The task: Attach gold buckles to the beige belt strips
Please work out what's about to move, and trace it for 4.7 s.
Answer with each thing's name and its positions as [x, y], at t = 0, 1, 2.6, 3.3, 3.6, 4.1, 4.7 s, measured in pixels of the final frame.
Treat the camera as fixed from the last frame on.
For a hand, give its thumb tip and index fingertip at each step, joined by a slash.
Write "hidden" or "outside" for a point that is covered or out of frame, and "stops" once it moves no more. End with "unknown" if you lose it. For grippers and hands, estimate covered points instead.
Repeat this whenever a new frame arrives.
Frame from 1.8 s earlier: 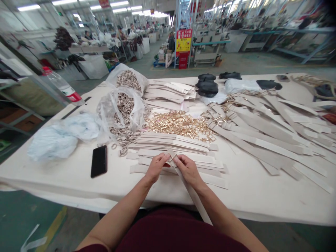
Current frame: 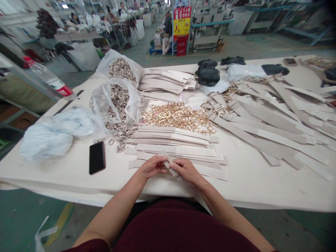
beige belt strip: [198, 198] [170, 178] [167, 187] [169, 155] [181, 152] stops
gold buckle: [169, 166] [165, 170] [156, 179] [146, 158] [146, 159] stops
small beige belt loop: hidden hidden hidden hidden hidden [114, 149] [154, 161]
left hand: [168, 159]/[170, 159] [164, 170]/[167, 168] [165, 185]/[159, 183] [151, 156]/[152, 157] [152, 158]/[152, 159] [151, 157]/[151, 159] [150, 160]/[151, 154]
right hand: [171, 165]/[177, 172] [166, 174]/[171, 179] [165, 191]/[169, 191] [143, 146]/[144, 146] [121, 147]/[124, 148] [111, 148]/[117, 149] [154, 161]/[157, 160]

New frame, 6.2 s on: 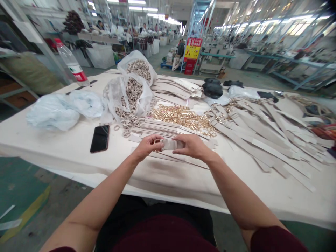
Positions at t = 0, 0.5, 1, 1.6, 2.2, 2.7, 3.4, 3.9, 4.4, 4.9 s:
beige belt strip: [179, 145] [171, 212] [181, 222] [179, 217] [180, 219] [182, 215] [203, 211] hidden hidden hidden
gold buckle: [161, 143] [155, 206] [160, 204] [160, 208] [156, 210] [161, 206] [182, 203] hidden hidden hidden
small beige belt loop: [172, 144] [167, 211] [167, 206] [164, 208] [162, 210] [166, 207] [190, 207] hidden hidden hidden
beige belt strip: hidden hidden hidden hidden hidden hidden hidden [182, 143] [177, 160] [183, 196]
left hand: [165, 145]/[164, 141] [162, 204]/[163, 201] [164, 202]/[163, 199] [170, 221]/[172, 199] [162, 220]/[166, 205] [169, 216]/[173, 202] [181, 221]/[184, 197] [170, 193]/[173, 182] [164, 175]/[161, 165] [157, 171]/[154, 167]
right hand: [174, 152]/[173, 141] [166, 220]/[163, 207] [171, 206]/[172, 210] [168, 208]/[171, 209] [168, 208]/[169, 213] [172, 207]/[173, 210] [198, 209]/[201, 212] [196, 145]/[195, 141] [187, 164]/[186, 157] [192, 205]/[189, 208]

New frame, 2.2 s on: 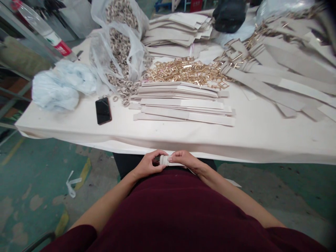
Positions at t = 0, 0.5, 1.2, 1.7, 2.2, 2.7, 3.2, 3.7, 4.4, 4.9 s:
beige belt strip: [180, 165] [181, 162] [199, 156] hidden hidden hidden hidden hidden hidden hidden
gold buckle: [159, 160] [162, 157] [179, 152] hidden hidden hidden hidden hidden hidden hidden
small beige belt loop: [164, 160] [167, 157] [186, 154] hidden hidden hidden hidden hidden hidden hidden
beige belt strip: hidden hidden hidden [179, 99] [175, 118] [180, 147] [180, 147] [171, 129] [163, 117] [164, 120]
left hand: [165, 166]/[167, 157] [170, 164]/[173, 154] [178, 165]/[182, 148] [169, 147]/[172, 138] [161, 133]/[160, 126] [154, 129]/[153, 127] [168, 141]/[170, 134] [154, 121]/[157, 119] [148, 116]/[148, 116] [158, 120]/[159, 116]
right hand: [169, 158]/[171, 163] [171, 156]/[174, 160] [193, 154]/[198, 157] [194, 97]/[193, 93] [187, 121]/[185, 113] [188, 152]/[187, 155] [169, 138]/[167, 147] [166, 128]/[168, 133] [168, 122]/[166, 124] [168, 124]/[167, 125]

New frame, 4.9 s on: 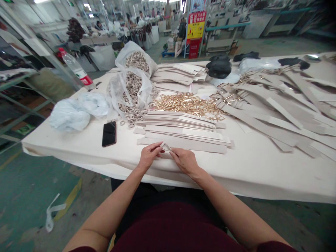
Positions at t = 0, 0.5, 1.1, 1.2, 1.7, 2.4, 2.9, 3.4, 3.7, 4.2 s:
beige belt strip: [168, 148] [171, 150] [181, 134] [179, 133] [197, 139] [192, 135] [190, 137] [190, 137] [184, 140] [182, 151]
gold buckle: hidden hidden hidden hidden hidden [168, 101] [164, 135] [164, 135] [171, 139] [169, 142]
left hand: [163, 148]/[163, 143] [167, 150]/[167, 143] [175, 138]/[177, 132] [174, 134]/[174, 128] [168, 105]/[170, 102] [168, 103]/[167, 103] [160, 132]/[160, 131] [161, 135]/[160, 136] [168, 136]/[168, 138] [168, 141]/[169, 142]
right hand: [172, 152]/[171, 153] [172, 153]/[173, 153] [181, 136]/[183, 126] [182, 135]/[184, 126] [193, 131]/[190, 136] [191, 133]/[189, 136] [189, 136]/[189, 139] [189, 137]/[189, 140] [185, 141]/[184, 141] [182, 150]/[180, 151]

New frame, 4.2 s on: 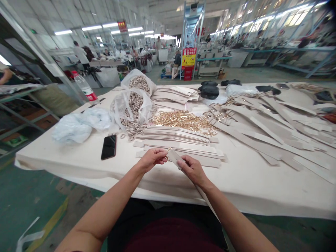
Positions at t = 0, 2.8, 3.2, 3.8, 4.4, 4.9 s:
beige belt strip: [180, 163] [168, 185] [173, 184] [175, 144] [176, 141] [178, 142]
gold buckle: [168, 155] [160, 179] [159, 179] [146, 150] stops
small beige belt loop: hidden hidden hidden hidden [118, 137] [158, 149]
left hand: [167, 153]/[167, 155] [166, 183]/[165, 182] [168, 180]/[159, 179] [153, 148]/[153, 150] [143, 147]/[151, 149] [151, 148]/[152, 149]

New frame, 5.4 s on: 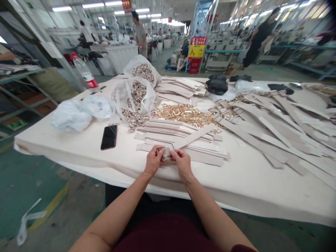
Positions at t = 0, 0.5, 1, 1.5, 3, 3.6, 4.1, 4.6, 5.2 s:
beige belt strip: [193, 137] [191, 138] [196, 136] [181, 133] [180, 203] [187, 211] [282, 138] hidden hidden
gold buckle: [160, 152] [161, 157] [164, 154] [164, 132] [164, 194] [165, 196] [232, 123] hidden hidden
small beige belt loop: [172, 148] [169, 151] [172, 151] [178, 132] [172, 198] [170, 198] [245, 127] hidden hidden
left hand: [164, 150]/[164, 149] [165, 152]/[165, 154] [168, 151]/[168, 152] [174, 130]/[170, 131] [171, 194]/[168, 193] [167, 208]/[172, 197] [170, 170]/[172, 164] [167, 169]/[170, 168] [167, 131]/[168, 126]
right hand: [171, 151]/[171, 153] [168, 153]/[170, 155] [168, 156]/[169, 145] [182, 138]/[181, 129] [174, 200]/[177, 203] [173, 203]/[177, 205] [279, 135]/[279, 134] [188, 128]/[187, 128] [184, 136]/[187, 126]

